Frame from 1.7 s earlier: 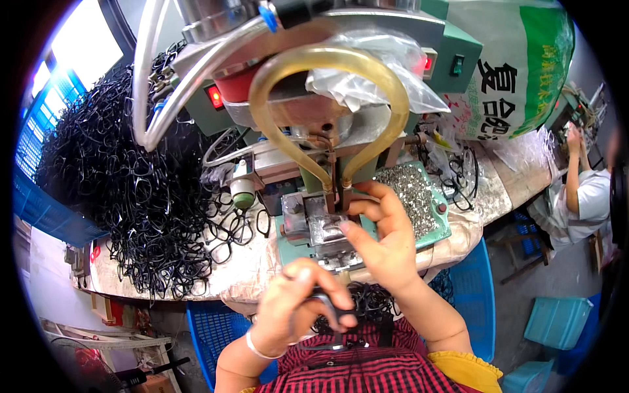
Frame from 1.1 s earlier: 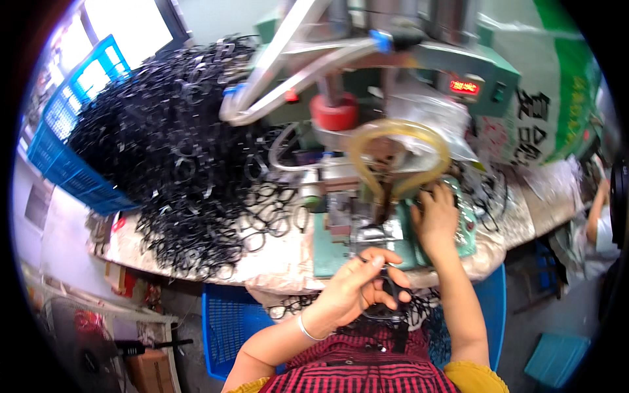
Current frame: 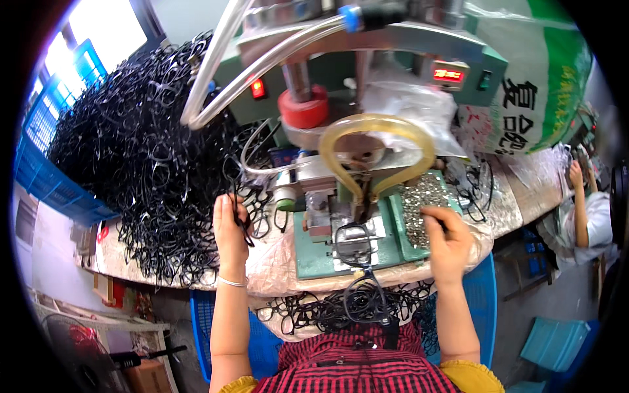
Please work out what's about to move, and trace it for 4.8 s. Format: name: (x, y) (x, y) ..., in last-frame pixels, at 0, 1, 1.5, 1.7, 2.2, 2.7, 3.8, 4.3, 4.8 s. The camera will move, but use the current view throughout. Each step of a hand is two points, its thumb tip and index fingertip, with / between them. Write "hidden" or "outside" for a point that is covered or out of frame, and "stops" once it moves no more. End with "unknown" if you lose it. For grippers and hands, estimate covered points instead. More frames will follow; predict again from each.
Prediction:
black eyeglass frame: (241, 216) (226, 206) (229, 244) (237, 207) (318, 295) (326, 309) (361, 272) stops
black eyeglass frame: hidden hidden hidden hidden hidden hidden hidden (253, 210) (257, 228)
left hand: (223, 195)/(238, 200) (201, 183)/(244, 190) (214, 222)/(254, 227) (216, 186)/(255, 191) (306, 260)/(318, 263) (315, 263)/(328, 277) (229, 163)/(209, 160) (254, 204)/(245, 203) (234, 216)/(236, 218)
right hand: (427, 220)/(424, 213) (362, 217)/(387, 174) (364, 218)/(385, 184) (359, 217)/(377, 182) (372, 230)/(382, 222) (414, 218)/(418, 211) (417, 197)/(417, 190) (451, 242)/(452, 236) (371, 214)/(383, 197)

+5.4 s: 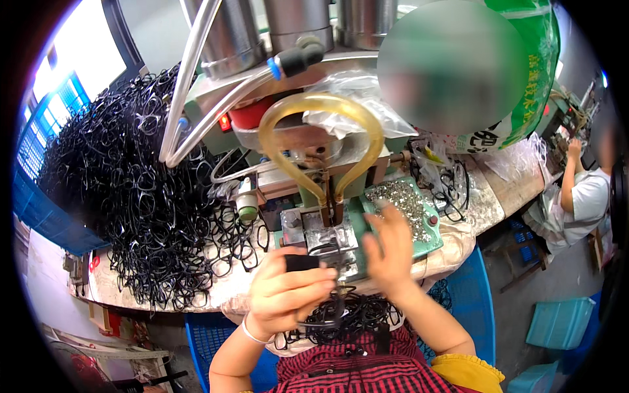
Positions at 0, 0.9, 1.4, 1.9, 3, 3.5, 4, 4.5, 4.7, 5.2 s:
black eyeglass frame: hidden hidden (237, 248) (241, 257) (307, 262) (331, 276) stops
left hand: (327, 290)/(328, 291) (162, 222)/(154, 223) (244, 241)/(243, 250) (219, 248)/(235, 254) (324, 290)/(297, 303) (355, 311)/(329, 312) (371, 304)/(346, 304) (327, 288)/(327, 266) (334, 298)/(339, 280) (323, 312)/(336, 309)
right hand: (362, 236)/(371, 214) (403, 214)/(404, 208) (429, 239)/(428, 232) (361, 214)/(359, 208) (342, 234)/(351, 222) (400, 225)/(405, 219) (415, 214)/(410, 213) (369, 311)/(364, 307) (376, 319)/(367, 312) (406, 255)/(393, 267)

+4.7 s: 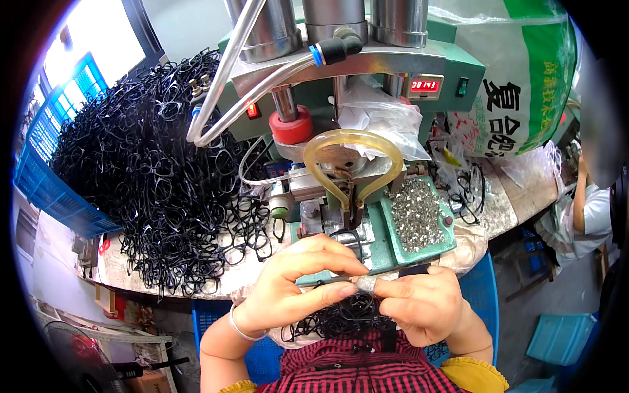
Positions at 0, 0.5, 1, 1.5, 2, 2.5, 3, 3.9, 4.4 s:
strip of grey tape: (365, 285) (369, 287) (360, 269) (357, 271) (362, 276) (237, 242) (271, 137) (271, 146) (285, 146)
left hand: (351, 290)/(357, 272) (337, 304)/(351, 301) (340, 308)/(369, 307) (319, 234)/(352, 258) (346, 266)/(355, 273) (223, 240)/(228, 233) (263, 135)/(268, 141) (253, 136)/(267, 140) (280, 139)/(288, 141)
right hand: (389, 314)/(381, 306) (423, 251)/(410, 262) (424, 262)/(408, 273) (424, 256)/(408, 268) (378, 325)/(375, 319) (413, 264)/(404, 265) (424, 251)/(420, 248) (426, 248)/(428, 242) (420, 245)/(421, 239)

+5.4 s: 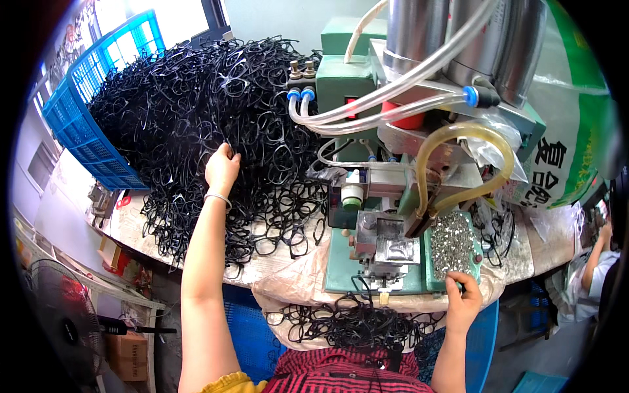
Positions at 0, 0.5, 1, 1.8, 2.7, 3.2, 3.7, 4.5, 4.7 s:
black eyeglass frame: (228, 145) (296, 213) (340, 221) (395, 301) (395, 292) (396, 290) (396, 290) (396, 290) hidden
black eyeglass frame: hidden hidden hidden hidden hidden hidden (287, 212) (317, 251) (319, 217)
left hand: (240, 153)/(229, 151) (284, 210)/(289, 206) (348, 227)/(346, 226) (385, 309)/(395, 308) (392, 300)/(405, 294) (275, 211)/(274, 207) (289, 207)/(287, 205) (290, 213)/(313, 228) (303, 195)/(330, 208)
right hand: (449, 281)/(452, 277) (403, 242)/(421, 218) (411, 251)/(429, 223) (479, 282)/(486, 273) (444, 253)/(445, 248) (460, 244)/(460, 238) (473, 285)/(475, 280) (407, 241)/(422, 219) (400, 245)/(416, 221)

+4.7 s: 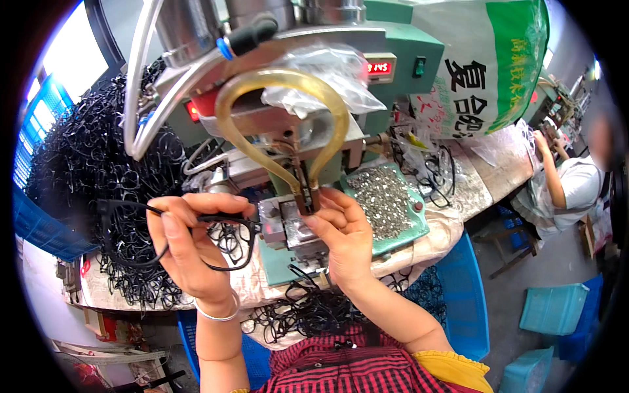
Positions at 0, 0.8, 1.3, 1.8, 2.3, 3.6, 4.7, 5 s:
black eyeglass frame: (179, 231) (320, 270) (319, 273) (319, 273) (319, 273) hidden hidden hidden
black eyeglass frame: hidden hidden hidden hidden (223, 234) (206, 211) (323, 280) (321, 271)
left hand: (162, 215)/(196, 216) (321, 252)/(332, 266) (257, 263)/(279, 271) (230, 241)/(230, 230) (202, 221)/(205, 223) (194, 225)/(198, 204) (320, 281)/(325, 274) (245, 275)/(237, 268)
right hand: (311, 222)/(322, 191) (358, 234)/(361, 231) (351, 212)/(355, 211) (353, 213)/(356, 208) (348, 217)/(348, 209) (315, 220)/(335, 180) (338, 206)/(339, 206) (356, 204)/(355, 199)

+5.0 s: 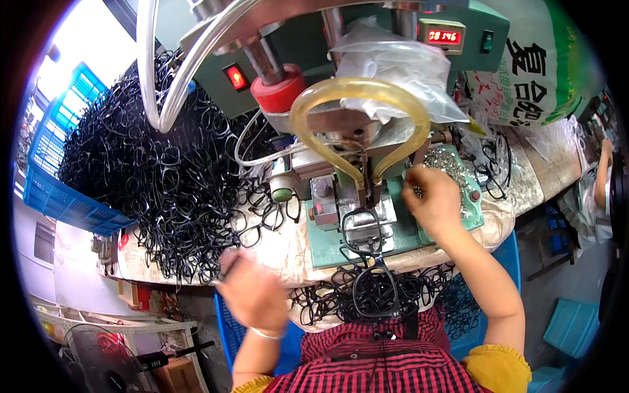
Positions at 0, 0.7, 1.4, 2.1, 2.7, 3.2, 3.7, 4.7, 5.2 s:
black eyeglass frame: hidden (262, 209) (243, 209) (360, 264) (361, 262) (361, 262) hidden hidden hidden
black eyeglass frame: hidden hidden hidden hidden hidden (264, 223) (353, 322) (387, 240) (274, 336)
left hand: (285, 262)/(277, 255) (262, 200)/(260, 199) (265, 216)/(269, 212) (368, 268)/(374, 264) (256, 208)/(250, 201) (260, 214)/(260, 223) (340, 319)/(348, 312) (362, 273)/(374, 263) (328, 340)/(319, 332)
right hand: (408, 188)/(408, 182) (428, 216)/(427, 207) (371, 212)/(381, 172) (395, 181)/(395, 181) (418, 183)/(421, 175) (438, 184)/(441, 182) (387, 198)/(389, 188) (419, 190)/(423, 175) (456, 180)/(459, 173)

